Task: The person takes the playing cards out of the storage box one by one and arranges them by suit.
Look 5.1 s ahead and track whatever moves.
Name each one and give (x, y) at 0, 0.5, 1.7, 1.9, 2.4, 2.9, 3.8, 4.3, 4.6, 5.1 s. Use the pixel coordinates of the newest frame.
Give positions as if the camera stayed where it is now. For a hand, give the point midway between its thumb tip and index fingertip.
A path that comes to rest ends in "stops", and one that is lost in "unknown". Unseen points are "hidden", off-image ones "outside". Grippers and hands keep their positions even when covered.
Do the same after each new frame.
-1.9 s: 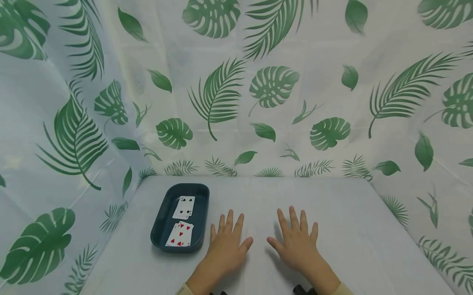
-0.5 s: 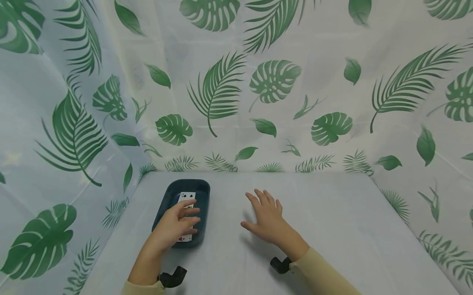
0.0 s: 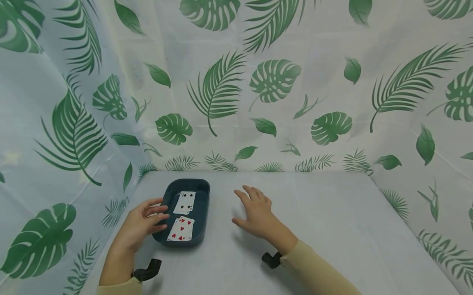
left hand: (172, 206) (158, 208) (166, 213) stops
right hand: (242, 205) (229, 203) (200, 205) (194, 206) (188, 204) (184, 202) (188, 201) stops

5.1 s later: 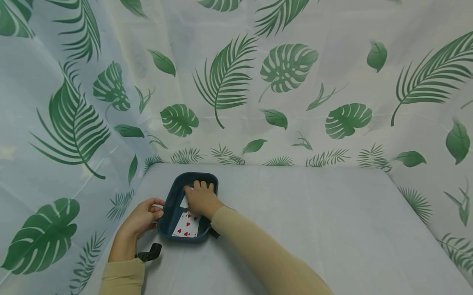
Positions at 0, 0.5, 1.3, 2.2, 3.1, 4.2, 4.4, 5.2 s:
four of spades playing card: (189, 197) (189, 197) (189, 195) (195, 192) (215, 191) (235, 194) stops
right hand: (194, 197) (193, 195) (191, 192) (199, 190) (219, 189) (238, 193) stops

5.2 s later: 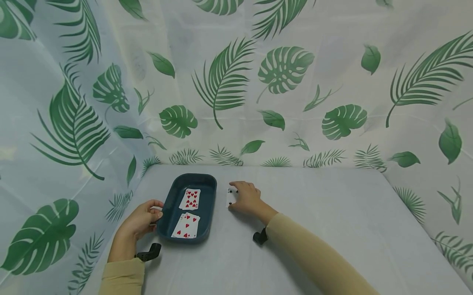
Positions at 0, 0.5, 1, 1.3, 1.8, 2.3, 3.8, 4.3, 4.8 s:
right hand: (237, 194) (234, 188) (227, 183) (218, 186) (201, 196) (189, 199) stops

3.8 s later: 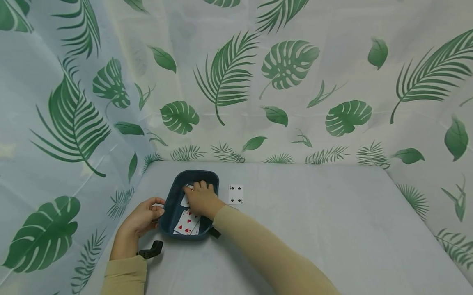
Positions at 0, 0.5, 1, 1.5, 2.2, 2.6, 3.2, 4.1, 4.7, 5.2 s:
ten of hearts playing card: (190, 197) (190, 197) (189, 196) (188, 192) (193, 186) (199, 188) (215, 188) (238, 191) (252, 193) (256, 195)
right hand: (195, 197) (196, 197) (194, 195) (193, 189) (199, 183) (205, 185) (220, 186) (245, 190) (259, 192) (262, 194)

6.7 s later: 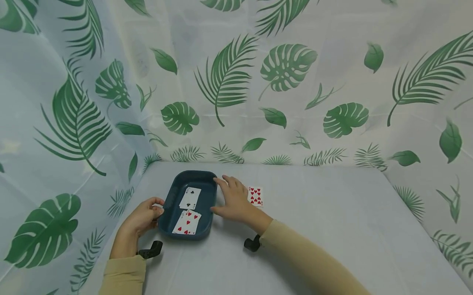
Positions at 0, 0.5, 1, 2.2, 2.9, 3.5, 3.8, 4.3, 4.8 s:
right hand: (221, 192) (200, 195) (188, 198) (192, 197) (193, 196) (194, 197) (194, 197) (193, 196) (190, 190)

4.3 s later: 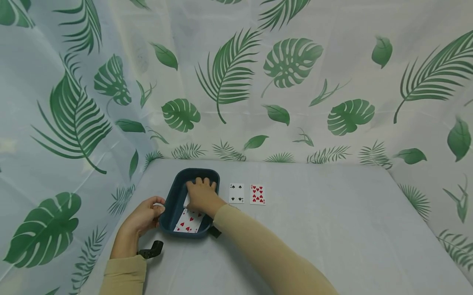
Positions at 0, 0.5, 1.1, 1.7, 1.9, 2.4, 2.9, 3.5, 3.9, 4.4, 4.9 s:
two of clubs playing card: (191, 197) (189, 192) (195, 192) (219, 190) (231, 192) (255, 196) (271, 196) (278, 194) stops
right hand: (195, 195) (191, 188) (199, 189) (222, 188) (234, 190) (258, 194) (275, 194) (281, 193) (276, 193) (250, 191) (215, 191)

